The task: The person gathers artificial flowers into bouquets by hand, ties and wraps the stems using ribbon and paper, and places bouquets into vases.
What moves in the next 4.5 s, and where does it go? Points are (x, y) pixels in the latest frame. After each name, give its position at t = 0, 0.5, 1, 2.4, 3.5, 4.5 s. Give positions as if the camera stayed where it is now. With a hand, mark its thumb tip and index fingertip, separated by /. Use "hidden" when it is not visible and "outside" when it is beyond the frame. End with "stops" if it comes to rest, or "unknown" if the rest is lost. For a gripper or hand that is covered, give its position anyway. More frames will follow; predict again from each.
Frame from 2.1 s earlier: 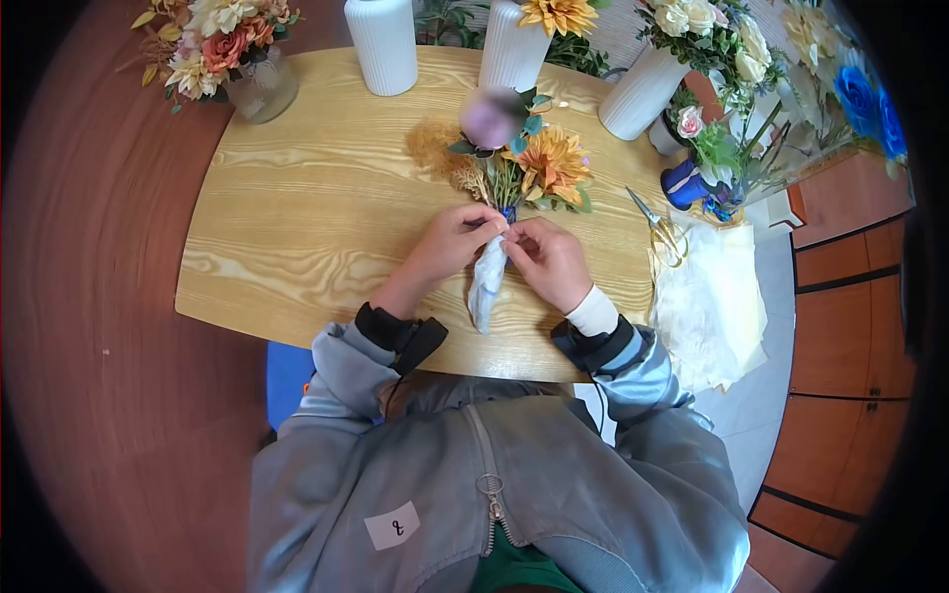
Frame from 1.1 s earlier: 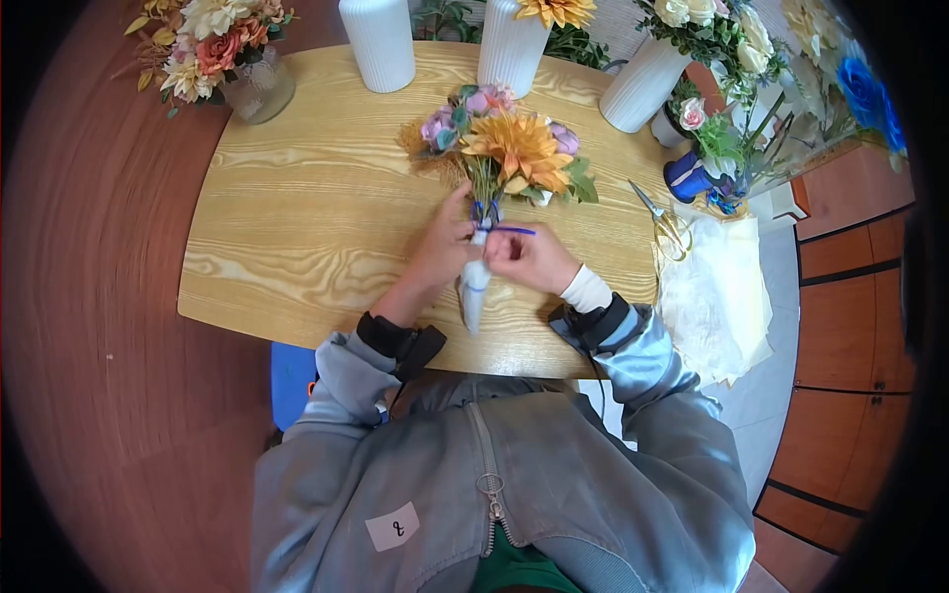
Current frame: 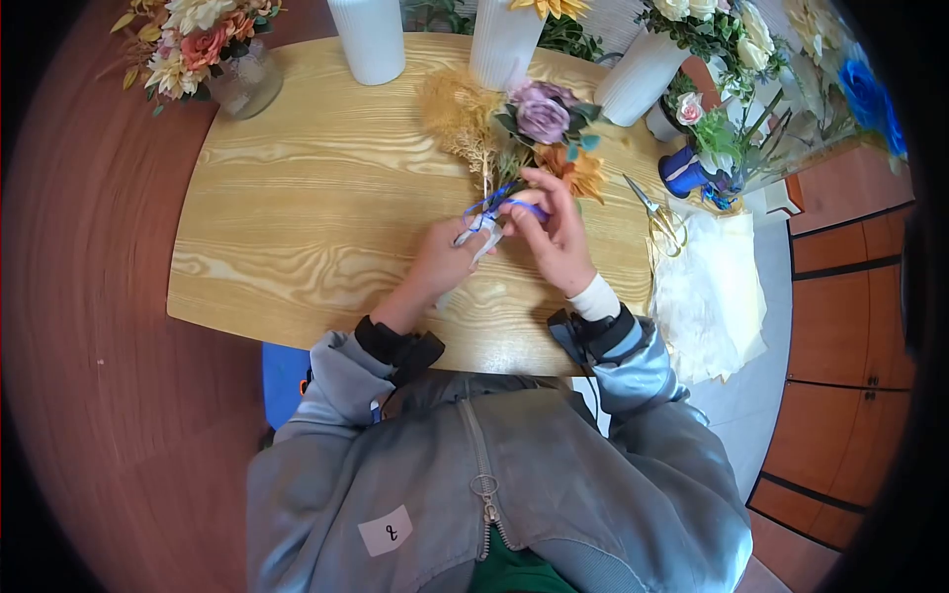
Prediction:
orange dahlia and purple rose bouquet: (519, 148) (525, 149) (523, 150) (513, 158) (521, 156) (505, 163)
sheer white wrapping sheet: (474, 252) (475, 259) (468, 273) (468, 276) (514, 287) (482, 286)
blue ribbon piece: (501, 205) (496, 215) (502, 225) (499, 226) (527, 219) hidden
left hand: (487, 232)/(493, 238) (493, 236)/(499, 237) (495, 237)/(502, 224) (480, 230)/(486, 231) (497, 261)/(484, 221) (482, 239)/(487, 255)
right hand: (514, 217)/(512, 190) (501, 230)/(506, 221) (510, 234)/(515, 225) (501, 242)/(504, 228) (535, 240)/(532, 236) (572, 241)/(578, 210)

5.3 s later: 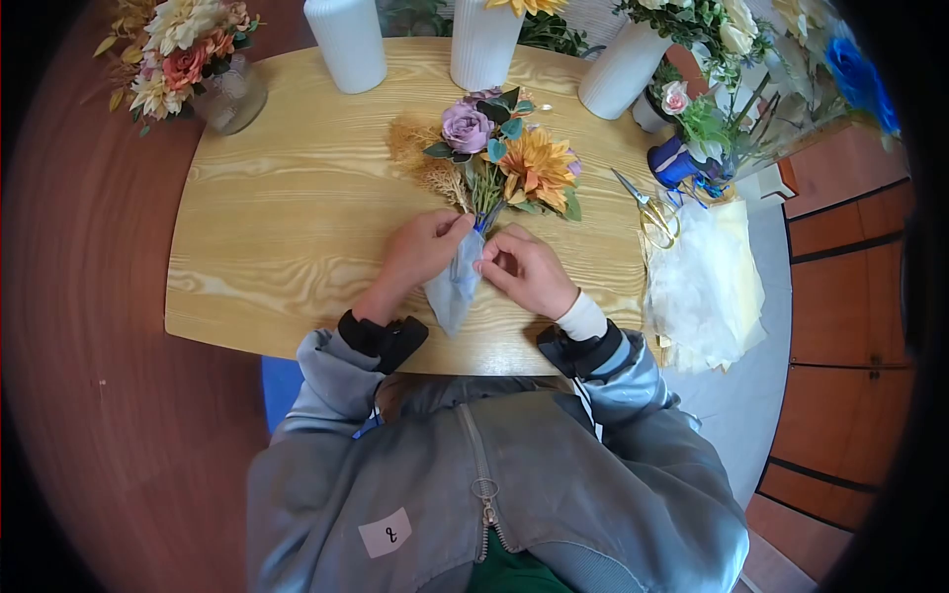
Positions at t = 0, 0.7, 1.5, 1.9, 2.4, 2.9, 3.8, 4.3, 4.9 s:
orange dahlia and purple rose bouquet: (489, 163) (472, 143) (451, 147) (448, 148) (448, 145) (454, 147) (447, 149) (450, 149) (459, 151)
sheer white wrapping sheet: (455, 286) (518, 288) (521, 342) stops
blue ribbon piece: (482, 224) (470, 231) (435, 235) (437, 243) (444, 229) (440, 237) (418, 220) (434, 233) (445, 225)
left hand: (465, 223)/(461, 235) (457, 201)/(462, 210) (432, 242)/(433, 230) (421, 240)/(423, 239) (434, 214)/(438, 213) (422, 209)/(423, 212) (435, 218)/(421, 198) (453, 253)/(419, 211) (453, 252)/(421, 212)
right hand: (482, 266)/(494, 258) (560, 278)/(565, 279) (480, 242)/(483, 234) (442, 248)/(442, 229) (444, 265)/(446, 250) (479, 289)/(472, 267) (454, 225)/(458, 220) (460, 224)/(464, 220) (472, 217)/(478, 210)

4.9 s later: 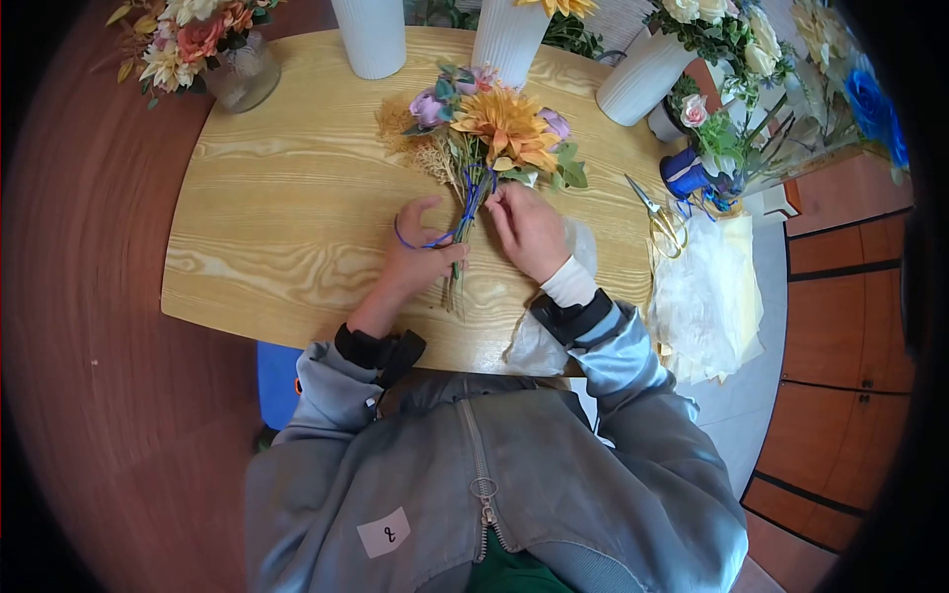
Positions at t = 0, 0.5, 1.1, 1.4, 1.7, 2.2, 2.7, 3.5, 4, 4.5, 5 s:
orange dahlia and purple rose bouquet: (479, 145) (479, 143) (475, 135) (475, 134) (468, 131) (472, 134) (478, 133) (436, 130) (258, 156) (251, 149) (251, 149)
sheer white wrapping sheet: (540, 338) (540, 338) (540, 338) (540, 338) (540, 338) (540, 338) (540, 338) (540, 338) (540, 338) (563, 301) (639, 282)
blue ribbon piece: (461, 219) (462, 219) (458, 214) (459, 216) (447, 220) (457, 227) (465, 215) (681, 190) (656, 182) stops
left hand: (466, 248)/(435, 204) (467, 248)/(439, 201) (461, 233)/(441, 200) (463, 237)/(447, 204) (453, 228)/(438, 201) (460, 233)/(447, 203) (462, 233)/(453, 205) (398, 204)/(399, 205) (266, 228)/(262, 221) (502, 245)/(477, 196) (583, 204)/(588, 199)
right hand: (490, 213)/(496, 207) (480, 218)/(486, 212) (491, 218)/(496, 206) (479, 212)/(483, 200) (481, 231)/(481, 223) (469, 216)/(474, 209) (482, 218)/(478, 217) (683, 216)/(693, 195) (621, 218)/(620, 205) (581, 242)/(585, 229) (670, 302)/(667, 276)

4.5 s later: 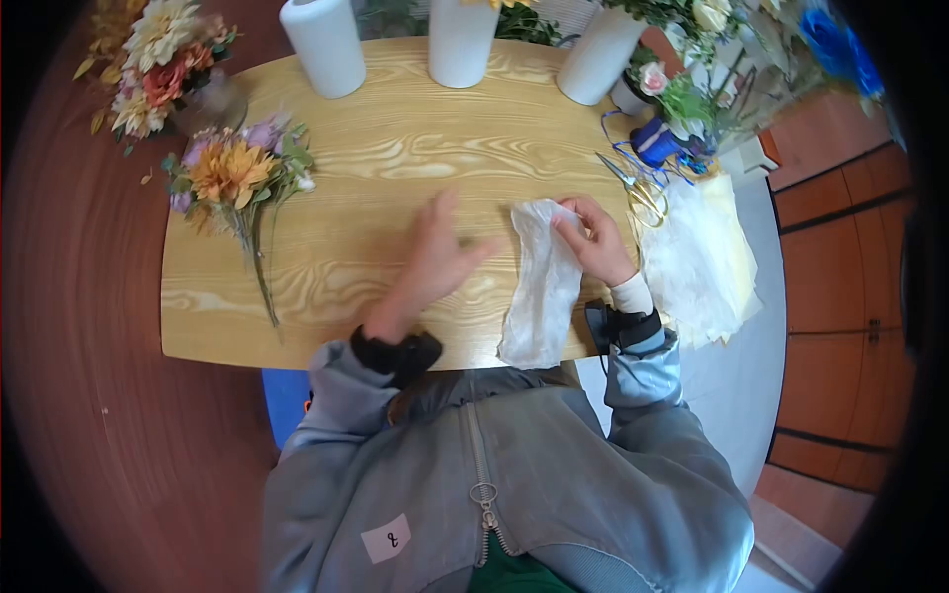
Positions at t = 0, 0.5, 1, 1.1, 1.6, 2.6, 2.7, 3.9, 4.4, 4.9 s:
sheer white wrapping sheet: (544, 282) (591, 251) (648, 242) (662, 247) (693, 254) stops
orange dahlia, pink and cream rose bouquet: outside outside outside outside outside outside outside hidden outside (503, 135)
sheer white wrapping sheet: hidden hidden hidden hidden hidden hidden hidden outside (469, 73) (473, 282)
blue ribbon piece: hidden hidden hidden hidden hidden hidden hidden outside (468, 21) (476, 259)
left hand: (480, 239)/(449, 194) (553, 186)/(558, 181) (661, 175)/(663, 176) (659, 169)/(658, 170) (681, 218)/(675, 208) outside outside outside outside (481, 206)/(486, 213)
right hand: (557, 224)/(561, 211) (656, 268)/(648, 244) (686, 275)/(682, 255) (721, 262)/(720, 255) (700, 272)/(713, 241) (482, 18)/outside (476, 19)/outside outside outside (492, 209)/(496, 190)

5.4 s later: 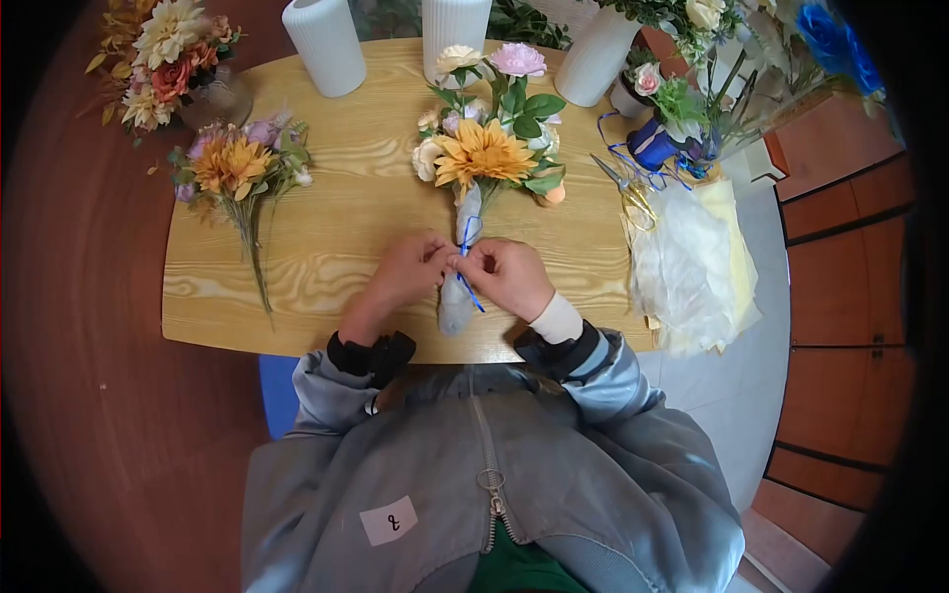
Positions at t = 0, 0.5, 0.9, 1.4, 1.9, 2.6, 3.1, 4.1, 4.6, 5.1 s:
orange dahlia, pink and cream rose bouquet: (488, 136) (489, 141) (498, 138) (493, 137) (492, 135) (521, 160) (507, 147) (491, 150) (499, 145) (490, 151)
sheer white wrapping sheet: (460, 274) (463, 283) (471, 274) (469, 270) (471, 267) (465, 256) (461, 266) (441, 253) (457, 265) (463, 286)
blue ribbon piece: (464, 264) (474, 261) (475, 254) (468, 249) (471, 249) (464, 280) (458, 251) (662, 202) (654, 191) (654, 191)
left hand: (452, 253)/(451, 255) (469, 278)/(459, 260) (477, 270)/(454, 265) (468, 260)/(464, 270) (469, 285)/(467, 291) (469, 281)/(475, 254) (461, 280)/(480, 249) (444, 251)/(440, 238) (452, 260)/(455, 243) (471, 264)/(472, 241)
right hand: (463, 260)/(478, 266) (473, 256)/(471, 263) (484, 234)/(479, 244) (464, 232)/(460, 237) (467, 232)/(463, 239) (499, 289)/(489, 292) (478, 261)/(482, 255) (686, 197)/(685, 195) (528, 239)/(527, 228) (484, 290)/(481, 280)

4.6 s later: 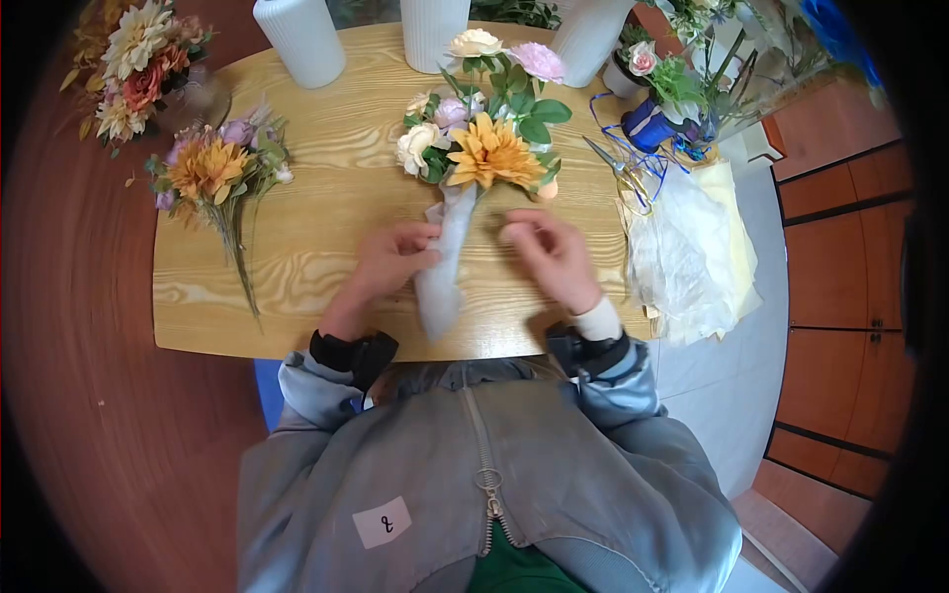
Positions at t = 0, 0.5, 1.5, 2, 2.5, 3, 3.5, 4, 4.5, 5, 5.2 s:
sheer white wrapping sheet: (443, 262) (449, 286) (499, 265) (504, 297) (491, 336) (477, 330) stops
blue ribbon piece: hidden hidden hidden (506, 242) (506, 242) (506, 239) (501, 246) (497, 252) (485, 241) (477, 252) (463, 218)
left hand: (439, 255)/(442, 236) (457, 260)/(459, 235) (452, 261)/(446, 265) (504, 358)/(497, 345) (478, 272)/(477, 261) (499, 257)/(493, 258) (496, 257)/(490, 261) (497, 237)/(501, 247) (477, 229)/(480, 238) (452, 224)/(456, 228) (449, 243)/(454, 229)
right hand: (518, 231)/(517, 219) (474, 285)/(470, 274) (528, 291)/(529, 284) (517, 318)/(500, 294) (503, 321)/(489, 312) (510, 270)/(528, 265) (511, 270)/(527, 273) (501, 263)/(521, 257) (495, 255)/(505, 256) (506, 260)/(498, 266) (484, 255)/(483, 244)

